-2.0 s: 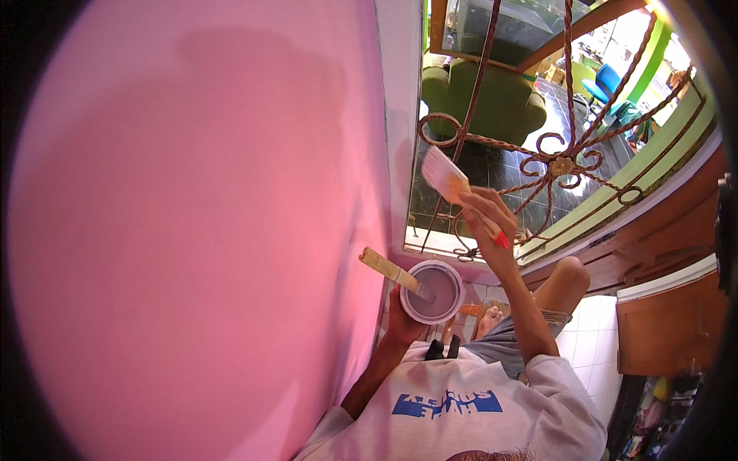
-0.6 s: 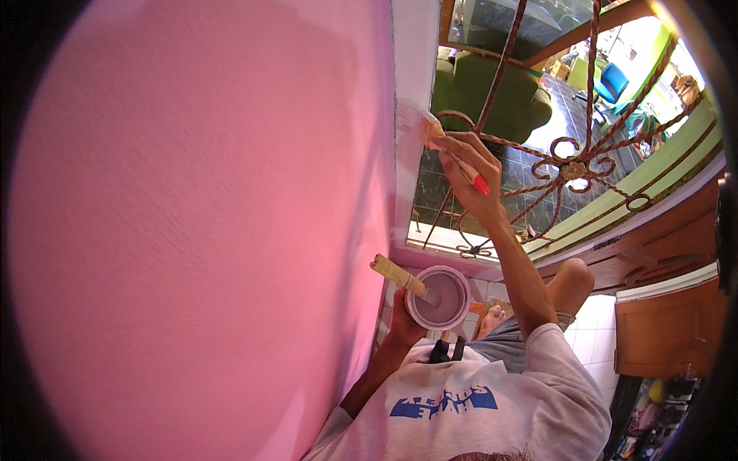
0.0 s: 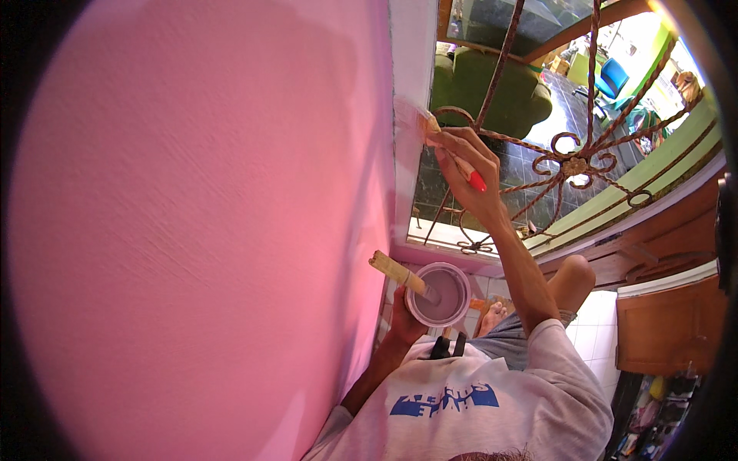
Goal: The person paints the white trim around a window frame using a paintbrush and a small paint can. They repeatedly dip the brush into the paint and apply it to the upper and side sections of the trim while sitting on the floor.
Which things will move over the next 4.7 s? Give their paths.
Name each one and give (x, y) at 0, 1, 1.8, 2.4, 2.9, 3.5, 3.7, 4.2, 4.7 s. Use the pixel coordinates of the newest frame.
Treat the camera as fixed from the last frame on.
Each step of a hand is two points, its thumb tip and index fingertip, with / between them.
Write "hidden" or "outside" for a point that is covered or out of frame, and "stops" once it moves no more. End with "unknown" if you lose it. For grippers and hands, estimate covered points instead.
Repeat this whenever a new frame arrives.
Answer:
paintbrush with red-tipped handle: (437, 136) (450, 143) (431, 162) (431, 173) (429, 166) (428, 179) (432, 174) (424, 174) (432, 175)
right hand: (443, 153)/(434, 133) (456, 158)/(453, 143) (436, 177)/(430, 160) (439, 185)/(430, 170) (435, 182)/(428, 165) (434, 195)/(428, 181) (436, 193)/(430, 177) (429, 192)/(424, 177) (438, 195)/(433, 179)

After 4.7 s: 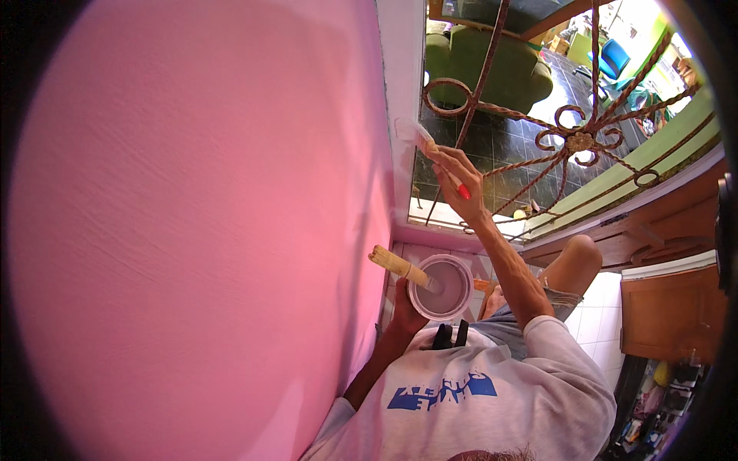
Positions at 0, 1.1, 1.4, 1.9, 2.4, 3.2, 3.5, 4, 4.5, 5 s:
paintbrush with red-tipped handle: (431, 150) (447, 142) (444, 152) (449, 125) (520, 59) (443, 271) (445, 267) (445, 265) (454, 276) (458, 298)
small white paint can: (441, 287) (435, 287) (437, 287) (431, 285) (430, 282) (433, 276) (431, 273) (448, 268) (454, 275) (456, 297)
wooden stirring stick: (400, 266) (395, 267) (395, 267) (388, 264) (388, 262) (393, 250) (386, 247) (399, 235) (422, 235) (433, 259)
left hand: (398, 275)/(431, 266) (398, 275)/(429, 267) (398, 273)/(430, 264) (397, 273)/(428, 265) (402, 273)/(430, 266) (405, 258)/(431, 245) (407, 255)/(436, 244) (432, 233)/(466, 233) (452, 237)/(479, 247) (454, 263)/(470, 274)
right hand: (438, 171)/(433, 154) (450, 161)/(445, 145) (447, 167)/(440, 154) (451, 141)/(447, 128) (520, 83)/(520, 57) (450, 304)/(439, 284) (460, 321)/(449, 295) (508, 300)/(512, 294) (472, 299)/(482, 286) (465, 303)/(477, 292)

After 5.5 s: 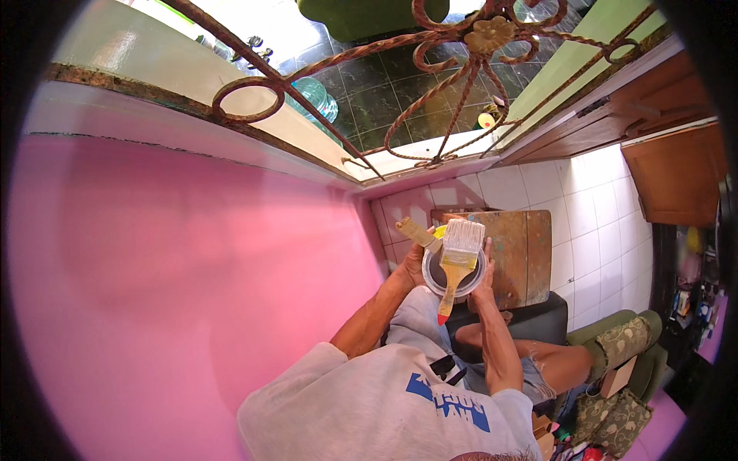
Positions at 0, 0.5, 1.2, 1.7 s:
paintbrush with red-tipped handle: (458, 264) (460, 264) (444, 252) (467, 312)
small white paint can: (453, 265) (455, 264) (444, 258) (467, 314)
wooden stirring stick: (419, 234) (426, 237) (394, 239) (417, 316)
wooden stool: (500, 256) (500, 256) (514, 267) (516, 267)
left hand: (427, 229)/(452, 235) (428, 230)/(452, 234) (414, 240)/(441, 231) (439, 306)/(470, 283)
right hand: (461, 266)/(471, 236) (466, 269)/(474, 240) (509, 254)/(525, 227) (534, 238)/(527, 234)

